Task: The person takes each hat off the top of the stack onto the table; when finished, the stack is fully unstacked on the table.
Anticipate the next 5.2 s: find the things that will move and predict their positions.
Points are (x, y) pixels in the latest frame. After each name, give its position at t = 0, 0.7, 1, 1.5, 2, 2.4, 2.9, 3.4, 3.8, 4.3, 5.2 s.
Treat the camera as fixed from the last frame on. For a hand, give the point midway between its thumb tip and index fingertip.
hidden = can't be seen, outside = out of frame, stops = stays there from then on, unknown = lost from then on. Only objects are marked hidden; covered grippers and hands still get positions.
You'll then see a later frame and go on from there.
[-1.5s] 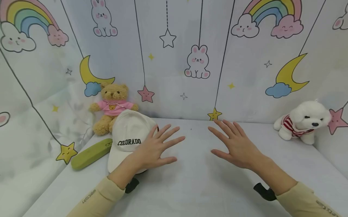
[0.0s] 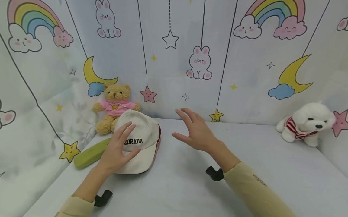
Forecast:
white COLORADO baseball cap: (137, 140) (137, 140) (137, 140) (133, 139) (133, 140) (134, 139) (133, 135) (139, 125) (152, 119) (170, 118) (185, 130)
left hand: (138, 137) (122, 136) (120, 138) (119, 141) (120, 145) (120, 146) (118, 141) (124, 131) (137, 124) (155, 123) (173, 132)
right hand: (176, 123) (161, 120) (155, 120) (149, 126) (148, 128) (148, 128) (148, 123) (155, 113) (169, 107) (188, 107) (204, 120)

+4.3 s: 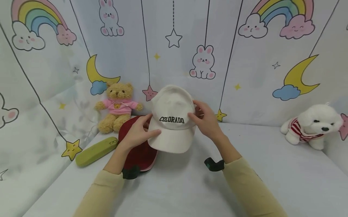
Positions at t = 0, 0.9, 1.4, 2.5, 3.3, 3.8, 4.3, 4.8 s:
white COLORADO baseball cap: (172, 119) (188, 131) (188, 138) (186, 139) (185, 139) (184, 137) (182, 133) (183, 129)
left hand: (157, 123) (175, 132) (178, 141) (176, 133) (164, 135) (149, 141) (134, 137) (125, 137)
right hand: (191, 108) (206, 121) (205, 129) (197, 130) (187, 137) (186, 135) (184, 131) (187, 128)

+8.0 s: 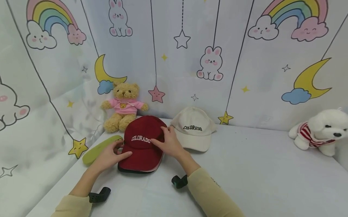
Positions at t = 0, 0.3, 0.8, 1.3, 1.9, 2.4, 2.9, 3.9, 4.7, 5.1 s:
dark red COLORADO baseball cap: (142, 142) (142, 142) (142, 142) (143, 139) (147, 134) (159, 128) (171, 124) (200, 119) (223, 121) (229, 124)
left hand: (128, 148) (129, 150) (129, 148) (129, 145) (134, 140) (146, 133) (159, 129) (187, 123) (209, 125) (215, 128)
right hand: (157, 133) (157, 133) (156, 132) (156, 129) (161, 123) (173, 118) (187, 114) (217, 110) (240, 112) (247, 114)

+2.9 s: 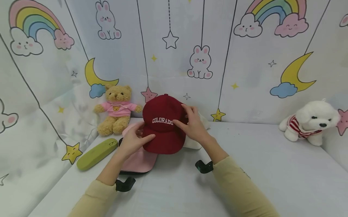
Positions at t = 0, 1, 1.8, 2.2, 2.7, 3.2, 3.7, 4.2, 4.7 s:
dark red COLORADO baseball cap: (163, 124) (191, 117) (213, 119) (220, 121) (225, 127) (227, 130) (225, 132) stops
left hand: (151, 129) (179, 122) (201, 122) (207, 125) (212, 131) (215, 135) (215, 138) (214, 137) (213, 133)
right hand: (178, 114) (207, 108) (230, 108) (236, 111) (241, 117) (243, 120) (241, 124) stops

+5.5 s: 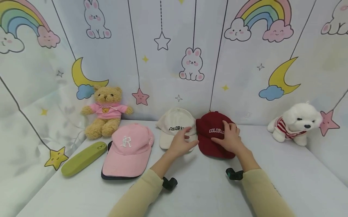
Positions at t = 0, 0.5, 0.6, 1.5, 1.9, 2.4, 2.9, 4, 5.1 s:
left hand: (196, 134) (187, 137) (185, 138) (172, 136) (162, 134) (141, 135) (123, 138) (112, 150) (111, 156)
right hand: (220, 130) (219, 130) (218, 130) (215, 123) (204, 119) (186, 119) (167, 123) (144, 132) (140, 137)

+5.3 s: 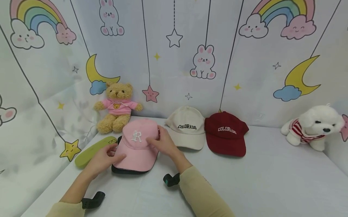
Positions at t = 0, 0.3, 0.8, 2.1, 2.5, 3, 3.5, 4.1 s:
pink baseball cap with letter R: (138, 143) (138, 142) (140, 138) (157, 122) (176, 120) (198, 119) (220, 118) (245, 121)
left hand: (121, 150) (122, 150) (125, 146) (141, 130) (160, 127) (182, 126) (203, 125) (226, 127)
right hand: (150, 133) (151, 130) (153, 125) (170, 108) (189, 106) (211, 104) (235, 103) (263, 106)

